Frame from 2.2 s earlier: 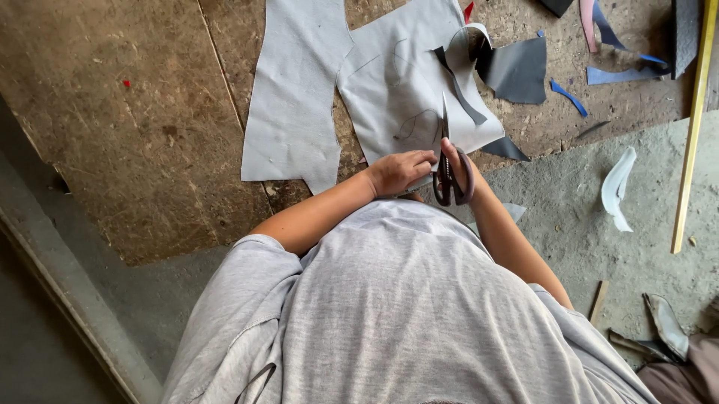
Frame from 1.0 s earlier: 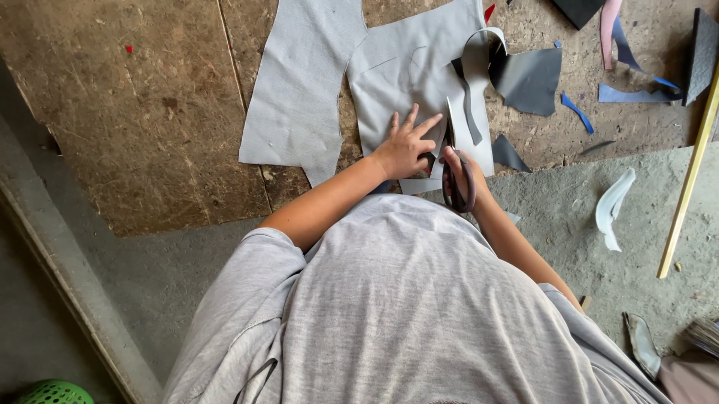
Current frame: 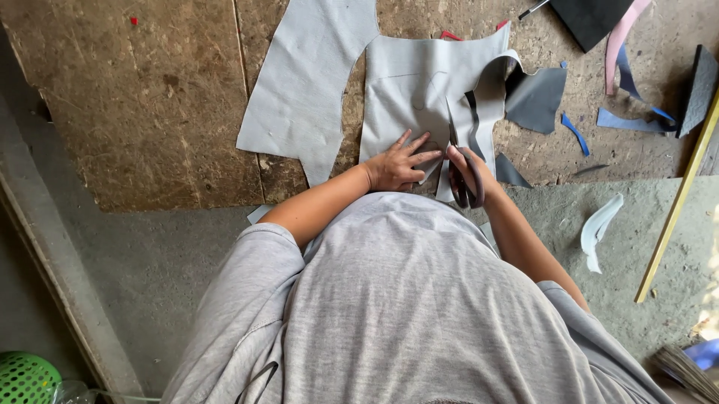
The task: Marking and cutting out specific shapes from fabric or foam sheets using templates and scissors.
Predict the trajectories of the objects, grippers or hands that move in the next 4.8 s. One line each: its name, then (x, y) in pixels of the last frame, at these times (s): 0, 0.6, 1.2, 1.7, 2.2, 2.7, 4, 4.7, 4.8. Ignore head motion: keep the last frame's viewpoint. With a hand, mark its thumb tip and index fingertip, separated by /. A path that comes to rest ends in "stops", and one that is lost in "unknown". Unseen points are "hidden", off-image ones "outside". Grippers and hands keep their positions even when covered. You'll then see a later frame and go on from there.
dark-handled scissors: (458, 157) (462, 138) (459, 121) (451, 106) (459, 164) (455, 143) (439, 119) (424, 106) (420, 102)
grey fabric with pen outlines: (418, 110) (416, 108) (413, 105) (412, 104) (375, 127) (372, 123) (365, 131) (359, 130) (356, 133)
left hand: (415, 183)/(417, 177) (421, 191)/(420, 178) (425, 187)/(422, 176) (425, 176)/(421, 176) (344, 185)/(338, 166) (421, 143)/(410, 132) (419, 141)/(413, 145) stops
right hand: (448, 145)/(446, 163) (446, 134)/(458, 155) (443, 118)/(457, 138) (432, 105)/(446, 120) (443, 162)/(453, 173) (435, 145)/(444, 149) (424, 127)/(438, 132) (408, 115)/(424, 118) (406, 111)/(421, 115)

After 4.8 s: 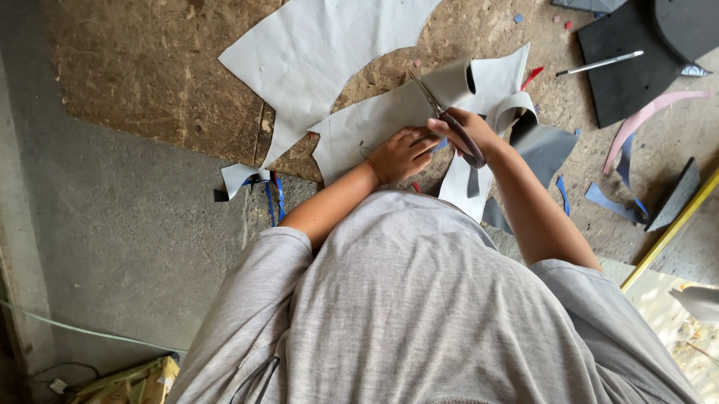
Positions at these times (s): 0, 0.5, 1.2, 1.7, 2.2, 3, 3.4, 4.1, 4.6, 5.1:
dark-handled scissors: (445, 118) (533, 142) (516, 203) (475, 180) (445, 186) (470, 193) (472, 197) (479, 203) (491, 206) (498, 210)
grey fabric with pen outlines: (373, 126) (378, 130) (468, 68) (377, 47) (400, 76) (461, 41) (473, 66) (488, 106) (491, 143) (476, 150)
left hand: (434, 157)/(426, 157) (437, 140)/(449, 131) (408, 62)/(400, 62) (369, 41)/(359, 37) (376, 69)/(377, 54) (392, 54)/(368, 31) (406, 73)/(378, 50) (428, 118)/(396, 64) (431, 150)/(416, 88) (424, 158)/(415, 80)
right hand: (429, 121)/(440, 130) (523, 137)/(512, 148) (507, 194)/(499, 200) (460, 179)/(460, 184) (426, 190)/(435, 179) (441, 204)/(450, 160) (445, 214)/(454, 180) (453, 219)/(459, 183) (460, 223)/(473, 183) (467, 228)/(472, 196)

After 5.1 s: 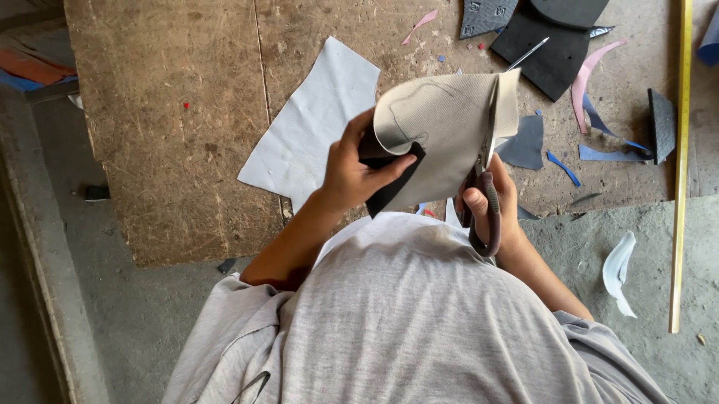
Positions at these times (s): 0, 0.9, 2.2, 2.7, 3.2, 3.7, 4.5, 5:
dark-handled scissors: (484, 173) (471, 193) (469, 193) (464, 178) (448, 177) (468, 176) (482, 177) (480, 179)
grey fabric with pen outlines: (440, 135) (404, 153) (401, 178) (379, 112) (402, 93) (422, 103) (437, 112) (443, 116)
left hand: (408, 159)/(376, 109) (377, 169)/(376, 103) (382, 191)/(403, 119) (304, 99)/(376, 65) (400, 135)/(382, 96) (427, 156)/(376, 95) (420, 166)/(386, 92) (420, 169)/(396, 97)
right hand: (466, 194)/(462, 175) (454, 220)/(449, 190) (454, 218)/(454, 199) (450, 196)/(445, 185) (435, 190)/(432, 184) (453, 194)/(454, 144) (463, 204)/(468, 160) (466, 203)/(468, 161)

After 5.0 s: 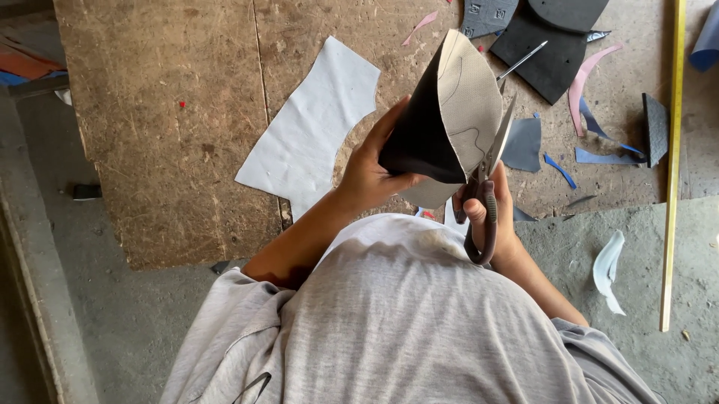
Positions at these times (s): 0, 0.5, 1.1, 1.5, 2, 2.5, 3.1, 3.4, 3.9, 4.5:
dark-handled scissors: (482, 182) (486, 181) (489, 178) (485, 173) (456, 210) (473, 202) (443, 190) (444, 190) (429, 177) (429, 181)
grey fabric with pen outlines: (447, 118) (449, 124) (435, 135) hidden hidden hidden hidden hidden hidden hidden
long plain grey fabric piece: (309, 123) (309, 123) (309, 123) (309, 123) (320, 128) (328, 119) (352, 117) (348, 122) (345, 122) (350, 132)
left hand: (423, 171)/(400, 99) (417, 174)/(409, 96) (405, 179)/(411, 101) (304, 60)/(260, 28) (284, 145)/(262, 132) (282, 131)/(272, 129) (357, 158)/(337, 161) (366, 163)/(347, 161) (371, 175)/(353, 171) (374, 188)/(356, 178)
right hand: (469, 206)/(470, 163) (472, 202)/(471, 177) (478, 199)/(470, 175) (460, 184)/(474, 168) (459, 222)/(465, 209) (474, 211)/(476, 199) (430, 194)/(437, 193) (429, 195)/(442, 203) (415, 174)/(421, 187) (414, 179)/(423, 190)

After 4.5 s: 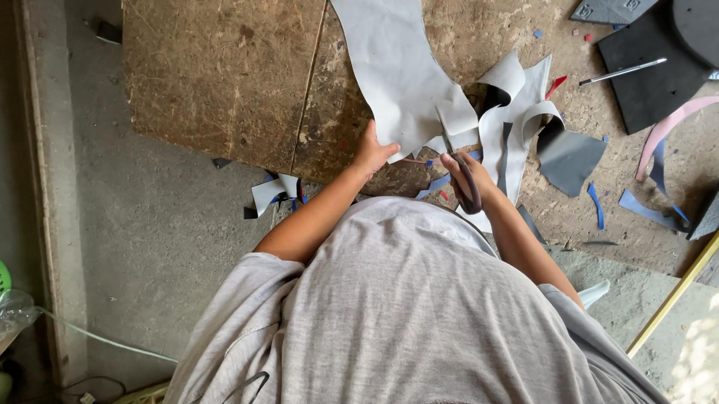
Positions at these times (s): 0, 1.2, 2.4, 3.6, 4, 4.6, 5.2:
dark-handled scissors: (456, 162) (443, 150) (432, 133) (372, 154) (363, 158) (343, 142) (336, 129)
long plain grey fabric piece: (399, 74) (386, 91) (380, 100) (333, 103) (328, 104) (319, 112) (321, 85)
left hand: (397, 146)/(384, 128) (399, 177)/(394, 167) (382, 185)/(382, 171) (329, 166)/(313, 159) (326, 169)/(313, 161) (329, 172)/(314, 165) (328, 183)/(323, 173)
right hand: (443, 153)/(446, 167) (424, 144)/(433, 160) (417, 120)/(423, 139) (355, 157)/(370, 165) (349, 157)/(364, 172) (330, 142)/(347, 156) (323, 128)/(336, 141)

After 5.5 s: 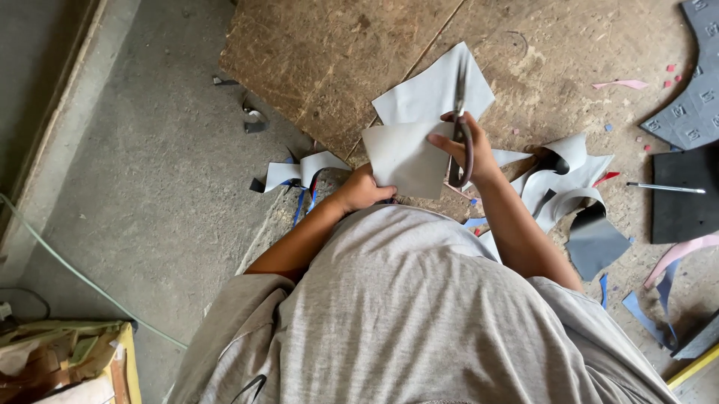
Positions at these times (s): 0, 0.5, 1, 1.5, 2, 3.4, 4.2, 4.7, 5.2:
dark-handled scissors: (461, 123) (477, 143) (460, 155) (494, 136) (521, 159) (458, 199) (473, 212) (469, 186) (468, 172)
long plain grey fabric piece: (436, 92) (436, 92) (436, 92) (436, 92) (436, 92) (445, 94) (457, 91) (457, 85) (459, 93)
small square grey fabric piece: (407, 159) (415, 155) (418, 157) (463, 182) (418, 138) hidden hidden hidden hidden
left hand: (400, 190)/(394, 171) (409, 119)/(402, 127) (419, 110)/(418, 119) (446, 173)/(463, 138) (405, 132)/(391, 124) (408, 145)/(412, 135) (449, 142)/(459, 135) (444, 136)/(455, 124) (449, 151)/(465, 141)
right hand: (428, 136)/(444, 126) (444, 155)/(462, 137) (438, 166)/(448, 148) (469, 161)/(477, 130) (501, 158)/(513, 150) (443, 205)/(447, 199) (461, 215)/(463, 222) (460, 175)/(454, 193) (463, 152)/(452, 171)

